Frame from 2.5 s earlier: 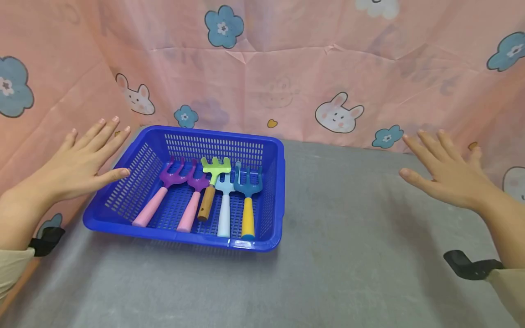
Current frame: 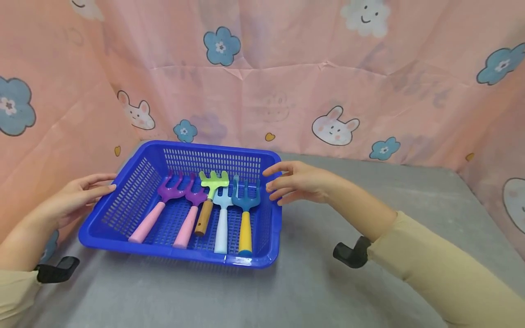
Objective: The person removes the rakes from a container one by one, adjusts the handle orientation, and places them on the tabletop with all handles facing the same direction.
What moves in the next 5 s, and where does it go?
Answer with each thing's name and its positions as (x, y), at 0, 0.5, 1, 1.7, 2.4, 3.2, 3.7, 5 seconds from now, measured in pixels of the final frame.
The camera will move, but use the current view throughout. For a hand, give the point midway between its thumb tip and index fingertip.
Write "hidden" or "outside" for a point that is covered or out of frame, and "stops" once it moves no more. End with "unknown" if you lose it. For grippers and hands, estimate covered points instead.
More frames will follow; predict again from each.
blue rake with yellow handle: (245, 217) (245, 217) (245, 217) (246, 217) (239, 216) (234, 215) (230, 211) (237, 186)
right hand: (274, 181) (255, 188) (244, 202) (246, 211) (242, 213) (237, 212) (234, 209) (241, 187)

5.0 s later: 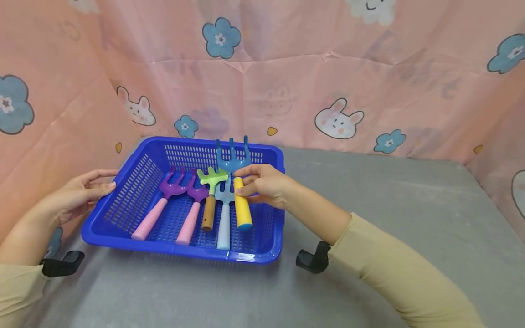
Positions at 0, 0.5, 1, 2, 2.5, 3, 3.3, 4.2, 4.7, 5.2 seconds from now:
blue rake with yellow handle: (239, 183) (246, 175) (260, 167) (284, 160) (294, 166) (301, 169) (304, 170) (310, 176) (311, 180) (313, 183)
right hand: (243, 183) (250, 174) (265, 166) (289, 161) (298, 165) (304, 169) (307, 169) (313, 175) (314, 179) (316, 182)

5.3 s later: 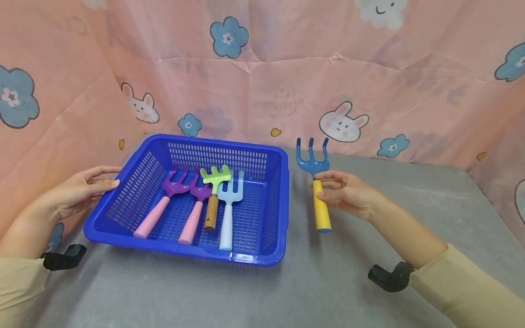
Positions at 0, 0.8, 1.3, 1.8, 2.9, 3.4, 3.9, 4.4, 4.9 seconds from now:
blue rake with yellow handle: (317, 186) (313, 192) (312, 194) (308, 196) (306, 198) stops
right hand: (320, 185) (317, 191) (316, 194) (314, 195) (311, 196) (308, 197) stops

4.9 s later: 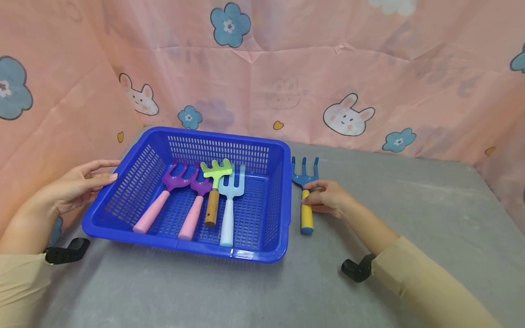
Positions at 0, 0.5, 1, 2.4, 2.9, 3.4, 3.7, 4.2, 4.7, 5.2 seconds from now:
right hand: (310, 194) (311, 195) (314, 191) (306, 162) (299, 157) (286, 153) (280, 152) (269, 151) (254, 151) (246, 152)

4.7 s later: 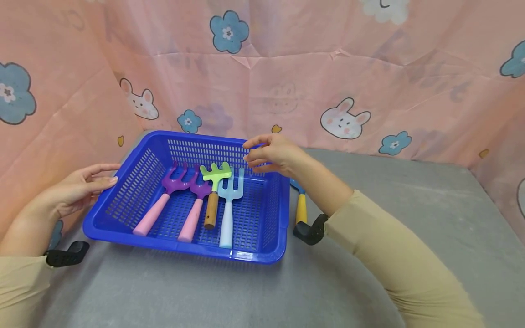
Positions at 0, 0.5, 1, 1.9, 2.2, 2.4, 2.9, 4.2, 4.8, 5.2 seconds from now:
green rake with wooden handle: (213, 195) (213, 195) (213, 195) (213, 195) (213, 195) (213, 195) (213, 195) (215, 197) (209, 188) (204, 182)
right hand: (253, 153) (244, 154) (238, 153) (220, 157) (219, 163) (217, 168) (221, 186) (217, 197) (211, 189) (206, 183)

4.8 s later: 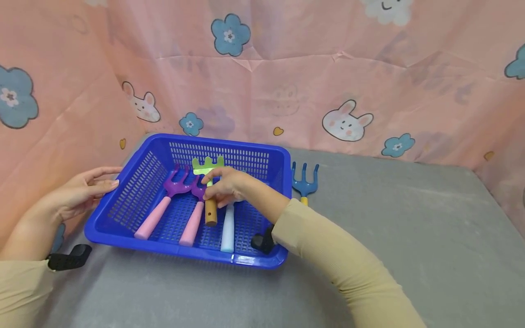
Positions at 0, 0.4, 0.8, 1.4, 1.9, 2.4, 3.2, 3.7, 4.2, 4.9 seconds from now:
green rake with wooden handle: (210, 190) (206, 185) (204, 182) (203, 179) (205, 178) (209, 174) (218, 172) (221, 169) (229, 170) (239, 168)
right hand: (212, 191) (207, 185) (206, 183) (205, 181) (206, 179) (211, 175) (219, 171) (224, 169) (231, 170) (241, 168)

